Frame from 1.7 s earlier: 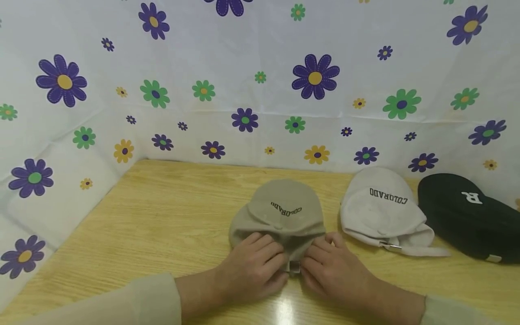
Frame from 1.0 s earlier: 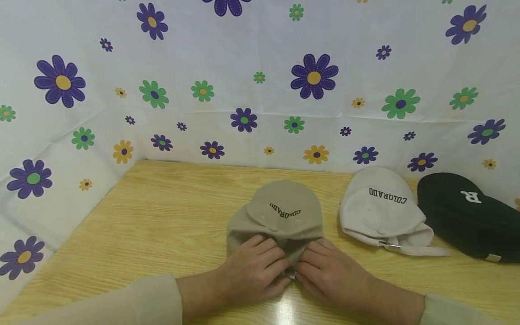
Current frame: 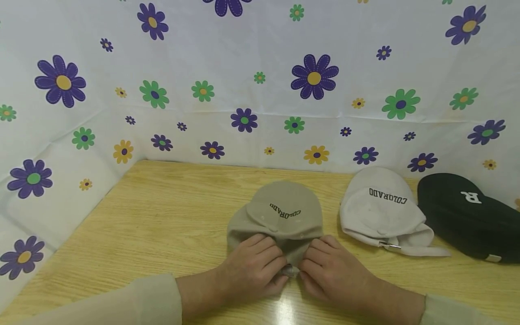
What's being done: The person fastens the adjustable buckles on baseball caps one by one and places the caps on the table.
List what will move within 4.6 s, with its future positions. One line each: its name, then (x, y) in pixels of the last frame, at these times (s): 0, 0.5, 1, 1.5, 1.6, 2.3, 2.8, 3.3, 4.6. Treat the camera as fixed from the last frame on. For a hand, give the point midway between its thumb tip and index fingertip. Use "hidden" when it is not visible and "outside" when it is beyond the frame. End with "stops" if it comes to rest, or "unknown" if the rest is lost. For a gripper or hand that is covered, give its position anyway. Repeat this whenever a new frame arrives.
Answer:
right hand: (290, 263) (294, 263) (297, 263) (297, 263) (298, 263) (300, 262) (302, 261) (286, 262) (288, 265)

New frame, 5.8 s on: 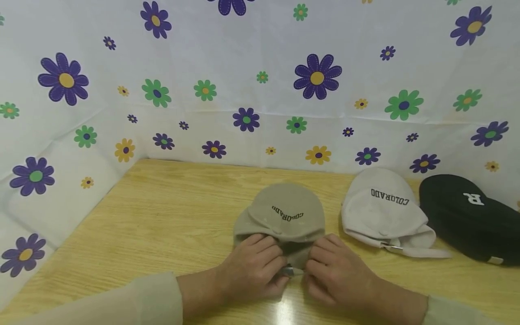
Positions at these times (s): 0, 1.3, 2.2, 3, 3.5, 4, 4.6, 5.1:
right hand: (299, 268) (304, 270) (309, 266) (306, 257) (285, 257) (285, 263) (286, 264) (289, 260)

